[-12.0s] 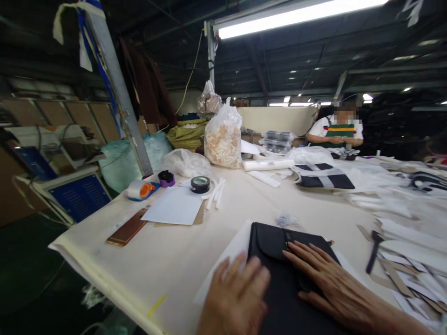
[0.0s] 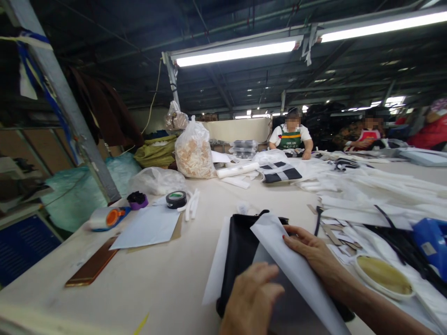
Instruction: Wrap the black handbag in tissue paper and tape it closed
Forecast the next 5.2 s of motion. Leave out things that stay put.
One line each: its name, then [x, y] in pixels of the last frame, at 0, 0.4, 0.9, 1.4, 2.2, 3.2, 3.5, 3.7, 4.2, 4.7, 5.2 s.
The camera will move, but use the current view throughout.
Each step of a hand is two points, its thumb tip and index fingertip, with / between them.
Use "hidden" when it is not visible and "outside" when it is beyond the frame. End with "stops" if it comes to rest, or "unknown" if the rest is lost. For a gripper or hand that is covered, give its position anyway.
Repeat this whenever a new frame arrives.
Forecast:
white tissue paper sheet: [293, 274] [282, 284] [272, 293] [282, 285] [274, 272] [273, 267] [271, 267] [272, 266] [270, 266] stops
right hand: [282, 235]/[278, 229] [276, 241]/[268, 235] [282, 262]/[276, 243] [298, 237]/[291, 226] [299, 239]/[288, 242] [275, 228]/[272, 233] [265, 229]/[267, 232] [265, 229]/[267, 233] [262, 228]/[267, 232] [262, 230]/[266, 232] [263, 232]/[264, 228]

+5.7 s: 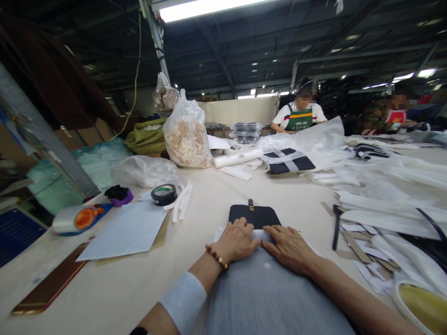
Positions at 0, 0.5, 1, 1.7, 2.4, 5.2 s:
left hand: [259, 240]/[253, 233] [255, 238]/[254, 236] [256, 235]/[252, 237] [252, 231]/[248, 230] [251, 226]/[249, 226] unknown
right hand: [264, 239]/[263, 229] [271, 235]/[269, 238] [276, 229]/[273, 235] [281, 229]/[282, 224] [290, 228]/[278, 227] [282, 238]/[272, 237]

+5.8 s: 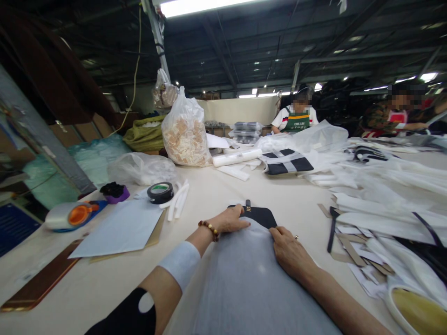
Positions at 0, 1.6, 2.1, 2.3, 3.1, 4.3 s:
white tissue paper sheet: [257, 283] [259, 268] [250, 262] [262, 266] [267, 267] [266, 272]
left hand: [248, 226]/[244, 215] [259, 249]/[256, 239] [255, 241]/[256, 238] [254, 241]/[258, 233] [252, 242]/[258, 232] [252, 241]/[256, 237]
right hand: [277, 239]/[268, 239] [272, 240]/[261, 231] [276, 239]/[262, 231] [277, 229]/[269, 225] [284, 240]/[283, 240] [293, 223]/[289, 221]

